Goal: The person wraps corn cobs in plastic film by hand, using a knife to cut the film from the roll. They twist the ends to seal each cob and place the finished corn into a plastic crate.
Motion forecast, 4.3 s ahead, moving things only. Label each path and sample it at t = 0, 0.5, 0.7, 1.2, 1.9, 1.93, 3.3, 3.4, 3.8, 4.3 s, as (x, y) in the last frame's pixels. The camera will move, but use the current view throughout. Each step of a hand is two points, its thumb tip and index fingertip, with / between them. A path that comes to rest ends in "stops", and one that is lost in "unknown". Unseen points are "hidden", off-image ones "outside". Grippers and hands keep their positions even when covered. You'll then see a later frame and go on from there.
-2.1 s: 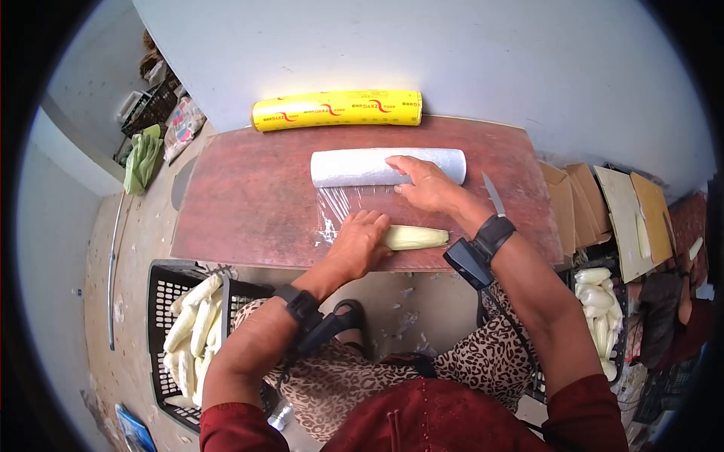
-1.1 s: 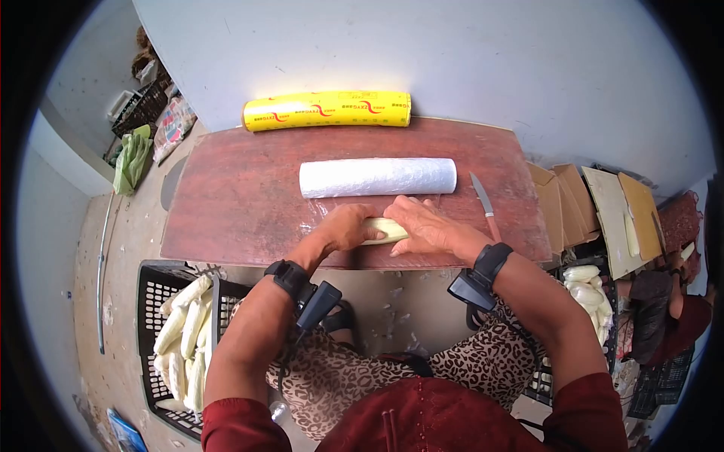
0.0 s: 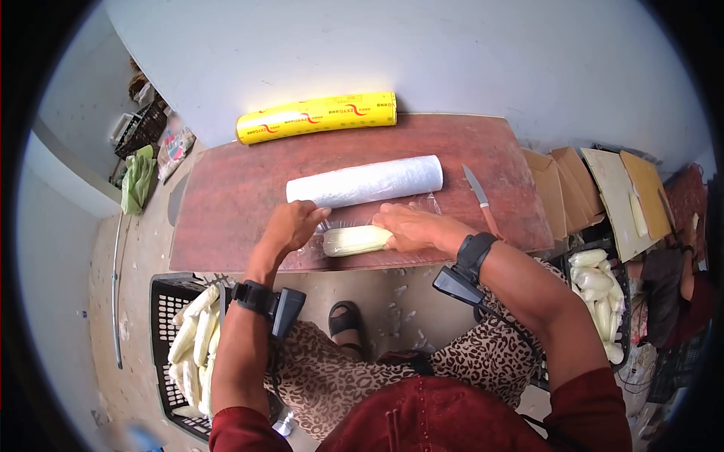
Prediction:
left hand: (325, 214)/(316, 216) (380, 261)/(378, 220) (378, 258)/(373, 220) (370, 252)/(357, 226) unknown
right hand: (388, 248)/(381, 231) (390, 243)/(385, 230) (388, 245)/(386, 228) (414, 242)/(408, 228) (401, 231)/(391, 215) (403, 231)/(393, 215) (387, 250)/(384, 229) (388, 250)/(388, 229) (386, 261)/(386, 239) (388, 262)/(387, 241)

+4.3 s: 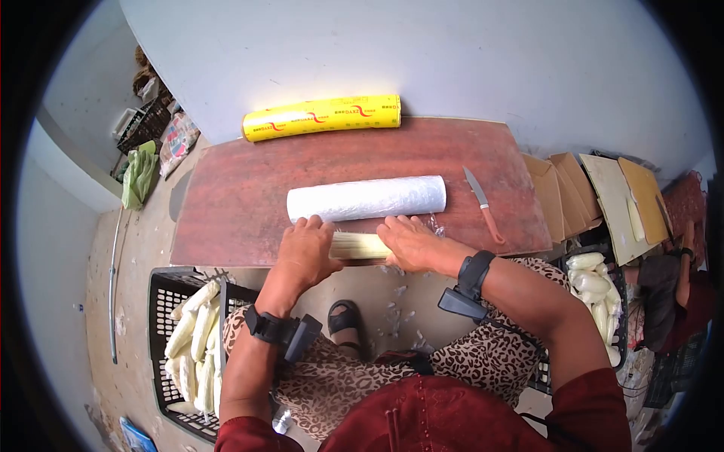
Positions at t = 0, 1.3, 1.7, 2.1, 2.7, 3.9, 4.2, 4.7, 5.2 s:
husked corn cob: (362, 245) (377, 246) (380, 248) (379, 252) stops
white roll of plastic film: (366, 198) (362, 193) (364, 183) (371, 178) (375, 170) stops
left hand: (337, 266)/(331, 230) (377, 262)/(371, 237) (379, 266)/(373, 240) (378, 269)/(372, 243) stops
right hand: (390, 261)/(389, 239) (390, 206)/(385, 171) (389, 205)/(382, 170) (400, 193)/(399, 162) (401, 187)/(396, 157) (399, 190)/(398, 174) (384, 231)/(387, 223) (387, 243)/(384, 230) (385, 259)/(388, 237)

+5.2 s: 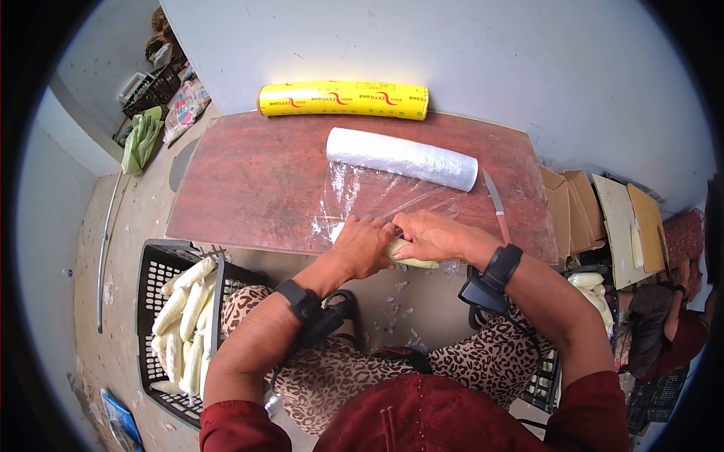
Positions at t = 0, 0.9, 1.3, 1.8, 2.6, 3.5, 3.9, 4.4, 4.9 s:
left hand: (388, 266)/(388, 236) (384, 266)/(387, 237) (380, 265)/(385, 236) (364, 265)/(364, 234) (351, 262)/(356, 232) (345, 256)/(354, 229) (352, 259)/(360, 229) (367, 263)/(372, 235) (367, 261)/(371, 235)

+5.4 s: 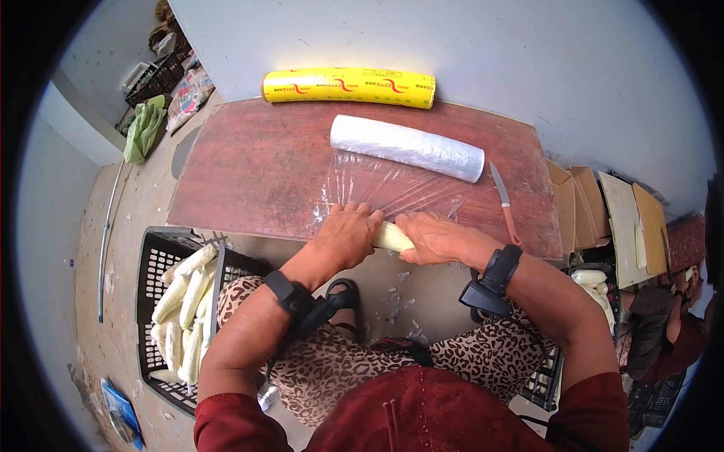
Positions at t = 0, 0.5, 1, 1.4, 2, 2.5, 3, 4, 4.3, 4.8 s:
left hand: (370, 249)/(374, 222) (370, 249)/(374, 223) (369, 247)/(373, 222) (369, 248)/(372, 223) (314, 213)/(325, 201) (383, 252)/(380, 224) (383, 253)/(380, 222) (385, 253)/(386, 221) (388, 252)/(389, 220) (390, 250)/(390, 219)

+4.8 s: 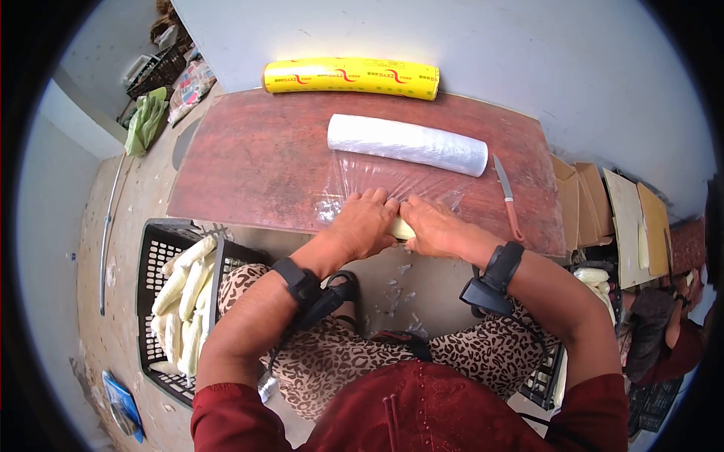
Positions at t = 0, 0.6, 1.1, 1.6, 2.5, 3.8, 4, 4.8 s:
left hand: (390, 242)/(391, 210) (393, 243)/(392, 212) (378, 236)/(365, 205) (398, 243)/(401, 206) (393, 245)/(395, 214) stops

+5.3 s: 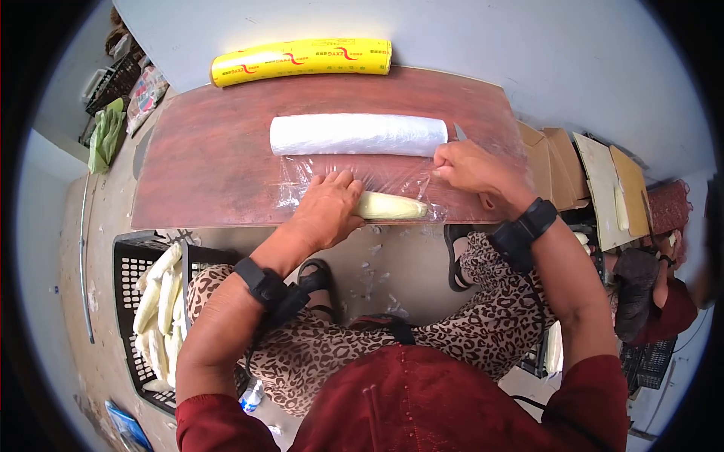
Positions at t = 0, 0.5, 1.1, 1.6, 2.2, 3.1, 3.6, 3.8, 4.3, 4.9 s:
small knife with orange handle: (473, 165) (473, 165) (473, 165) (473, 165) (477, 166) (485, 166) (424, 136) (370, 163) (354, 164) (348, 163)
left hand: (359, 222)/(356, 194) (345, 223)/(347, 190) (349, 222)/(349, 193) (347, 225)/(351, 192) (346, 223)/(354, 190) (337, 222)/(332, 185) (332, 221)/(320, 185) (325, 221)/(307, 188) (276, 203)/(261, 166) (315, 226)/(307, 186)
right hand: (438, 174)/(445, 168) (467, 198)/(473, 188) (448, 224)/(445, 220) (448, 231)/(449, 230) (476, 188)/(484, 189) (488, 180)/(490, 186) (432, 150)/(432, 145) (392, 170)/(390, 162) (375, 171)/(371, 163) (368, 168)/(365, 163)

